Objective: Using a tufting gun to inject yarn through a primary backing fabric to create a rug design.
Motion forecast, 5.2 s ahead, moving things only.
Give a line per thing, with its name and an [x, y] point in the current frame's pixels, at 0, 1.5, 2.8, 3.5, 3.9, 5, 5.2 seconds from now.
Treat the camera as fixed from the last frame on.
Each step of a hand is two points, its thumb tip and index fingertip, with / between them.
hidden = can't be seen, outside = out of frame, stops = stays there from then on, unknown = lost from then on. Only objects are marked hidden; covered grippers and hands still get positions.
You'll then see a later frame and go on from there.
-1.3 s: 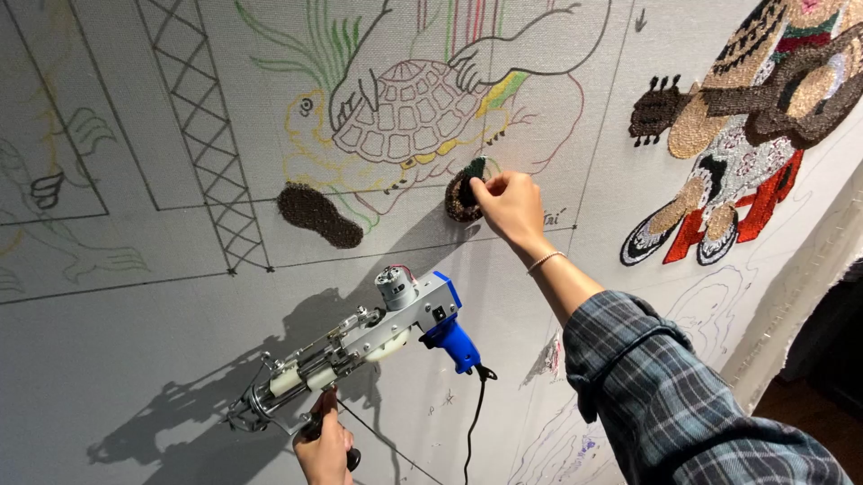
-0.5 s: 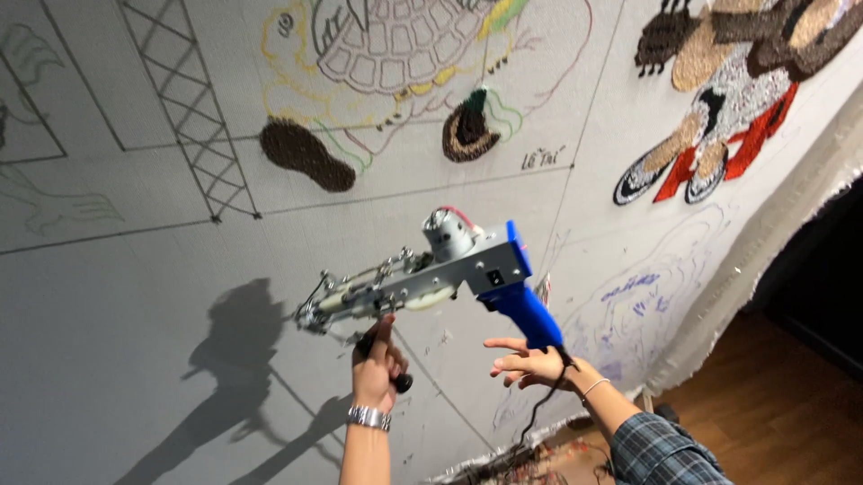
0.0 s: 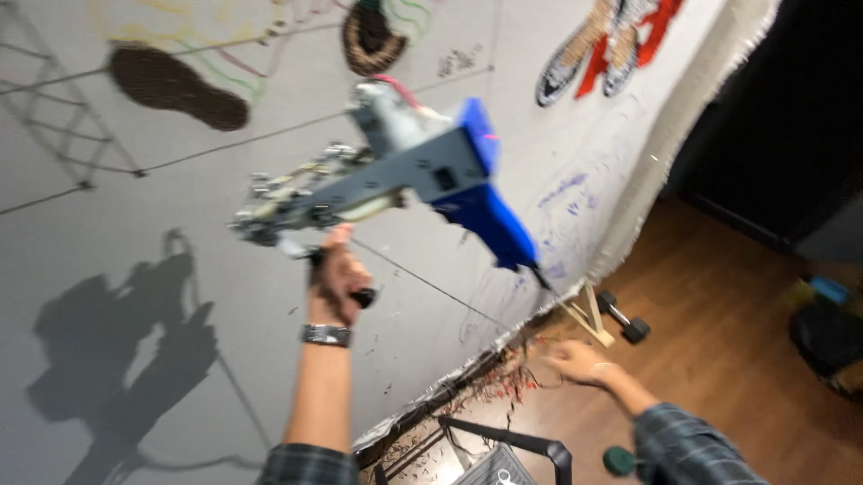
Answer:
silver tufting gun with blue handle: [384, 178] [428, 214] [572, 107] [625, 50] [616, 46] [554, 49] [552, 46]
dark green yarn strand: [452, 298] [666, 182] [543, 175] stops
left hand: [343, 234]/[354, 228] [372, 234]/[373, 255] [469, 146]/[469, 156] [506, 86]/[500, 105] [501, 83]/[497, 105] [459, 72]/[456, 85] [457, 70]/[454, 81]
right hand: [543, 361]/[556, 363] [714, 105]/[724, 95] [620, 150]/[590, 175] [679, 97]/[636, 134] [672, 94]/[630, 131] [593, 93]/[564, 127] [586, 92]/[570, 132]

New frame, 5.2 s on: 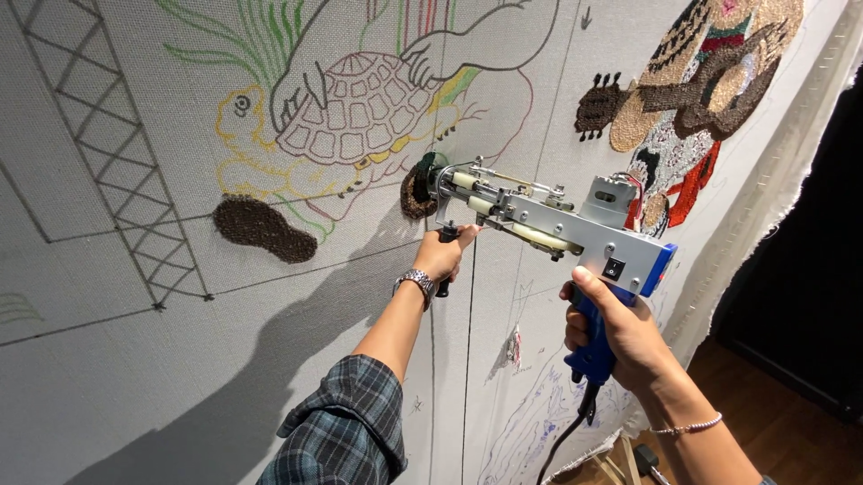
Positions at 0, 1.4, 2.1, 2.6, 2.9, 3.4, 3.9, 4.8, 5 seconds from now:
silver tufting gun with blue handle: [554, 225] [563, 213] [559, 210] [611, 230] [618, 239] [601, 244] [594, 242] [546, 226] [552, 225]
left hand: [478, 229]/[475, 235] [481, 215]/[481, 221] [479, 216]/[474, 228] [523, 240]/[523, 242] [531, 254]/[525, 261] [521, 257]/[514, 262] [516, 255]/[509, 261] [475, 231]/[474, 234] [479, 228]/[474, 240]
right hand: [579, 273]/[569, 297] [593, 261]/[572, 284] [593, 262]/[575, 286] [661, 282]/[614, 289] [670, 293]/[621, 299] [650, 292]/[607, 303] [644, 289]/[602, 301] [580, 277]/[570, 300] [585, 273]/[570, 297]

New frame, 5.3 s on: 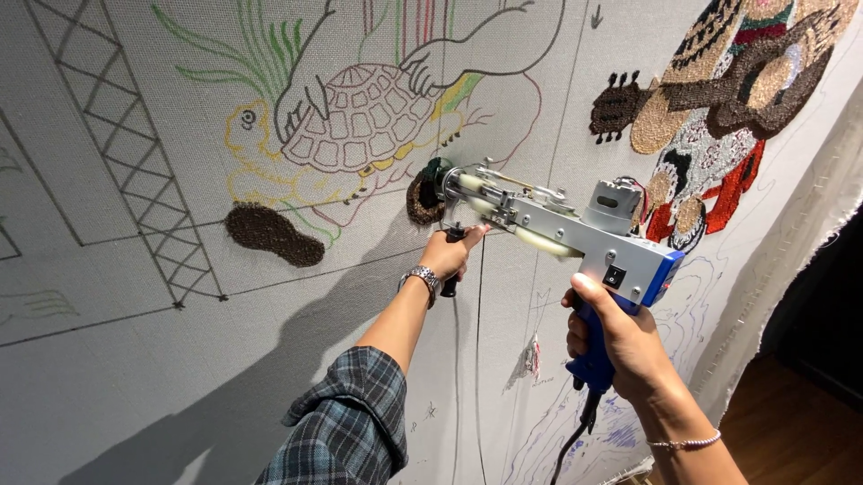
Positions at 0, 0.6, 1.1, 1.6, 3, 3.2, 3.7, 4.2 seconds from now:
silver tufting gun with blue handle: [554, 229] [558, 220] [568, 216] [572, 214] [602, 264] [601, 262] [594, 258] [590, 257]
left hand: [485, 229]/[487, 235] [484, 221]/[487, 228] [488, 216]/[489, 223] [491, 217]/[484, 241] [443, 192]/[433, 188] [443, 196]/[440, 199] [499, 269]/[483, 260] [508, 274]/[503, 278]
right hand: [580, 280]/[569, 304] [583, 272]/[571, 296] [591, 268]/[574, 290] [597, 268]/[577, 290] [645, 329]/[597, 329] [644, 324]/[597, 327] [639, 312]/[593, 318] [631, 311]/[590, 317]

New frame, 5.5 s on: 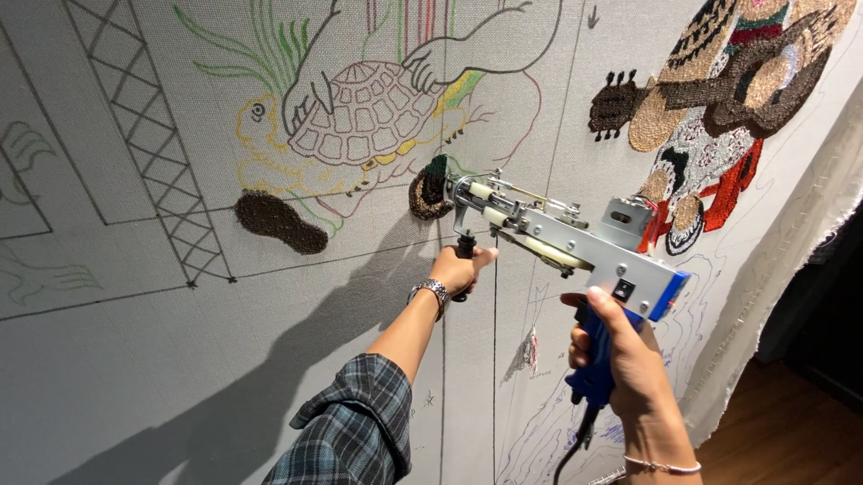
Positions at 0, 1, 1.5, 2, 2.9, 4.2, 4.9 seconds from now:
silver tufting gun with blue handle: [564, 242] [548, 235] [551, 231] [554, 227] [553, 220] [596, 245] [586, 248]
left hand: [498, 256]/[489, 264] [474, 236]/[466, 253] [475, 231]/[477, 243] [476, 227]/[477, 240] [475, 220]/[477, 232] [522, 260]/[516, 261] [516, 259]/[513, 266]
right hand: [595, 293]/[567, 303] [570, 287]/[549, 308] [573, 281]/[556, 304] [575, 278]/[557, 300] [574, 273]/[557, 294] [637, 304]/[594, 307] [627, 303]/[588, 309]

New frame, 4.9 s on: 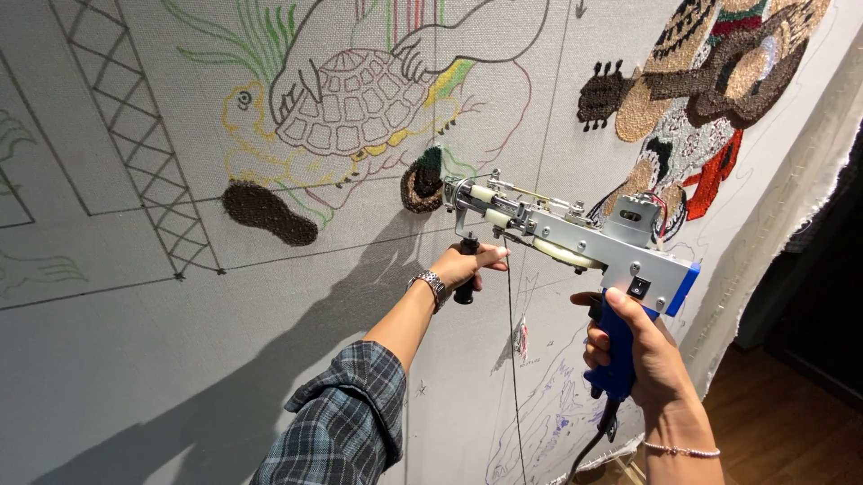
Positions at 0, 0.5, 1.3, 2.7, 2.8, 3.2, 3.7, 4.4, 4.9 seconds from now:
silver tufting gun with blue handle: [574, 238] [559, 232] [541, 229] [547, 221] [548, 219] [548, 216] [550, 214] [557, 213] [557, 211]
dark green yarn strand: [514, 361] [514, 361] [514, 361] [514, 361] [514, 361] [514, 361] [514, 361] [514, 361] [549, 323]
left hand: [506, 251]/[503, 257] [491, 240]/[489, 248] [473, 230]/[474, 240] [476, 217]/[479, 228] [476, 217]/[479, 227] [477, 214]/[478, 225] [477, 212]/[480, 222] [486, 229]/[443, 213] [580, 391]/[581, 399]
right hand: [614, 291]/[576, 298] [589, 284]/[561, 294] [564, 279]/[547, 300] [572, 275]/[555, 294] [573, 273]/[549, 291] [573, 271]/[556, 289] [576, 268]/[556, 288] [585, 266]/[555, 282] [589, 263]/[558, 280]

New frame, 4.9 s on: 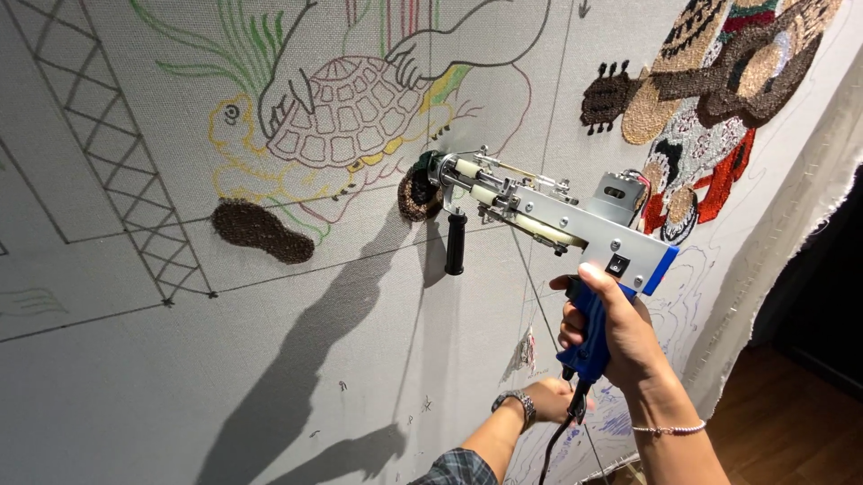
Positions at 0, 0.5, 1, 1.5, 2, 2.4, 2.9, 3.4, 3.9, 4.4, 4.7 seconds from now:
silver tufting gun with blue handle: [556, 217] [561, 218] [561, 215] [559, 216] [558, 212] [557, 212] [559, 213] [566, 215] [638, 269] [548, 319] [517, 302]
dark green yarn strand: [550, 330] [499, 352] [493, 351] stops
left hand: [584, 398]/[585, 406] [477, 295]/[482, 317] [420, 205]/[446, 211] [463, 254]/[444, 247] [470, 234]/[459, 261] [469, 232]/[455, 260] [468, 232]/[454, 258] [474, 232]/[457, 258] [537, 278]/[541, 276] [470, 342]/[479, 342] [444, 352]/[456, 352]
right hand: [588, 269]/[557, 287] [592, 269]/[566, 289] [590, 265]/[561, 283] [589, 266]/[560, 284] [586, 264]/[565, 282] [582, 265]/[564, 285] [582, 268]/[563, 286] [591, 268]/[565, 283] [690, 333]/[631, 321] [677, 376]/[573, 361] [509, 420]/[489, 380]

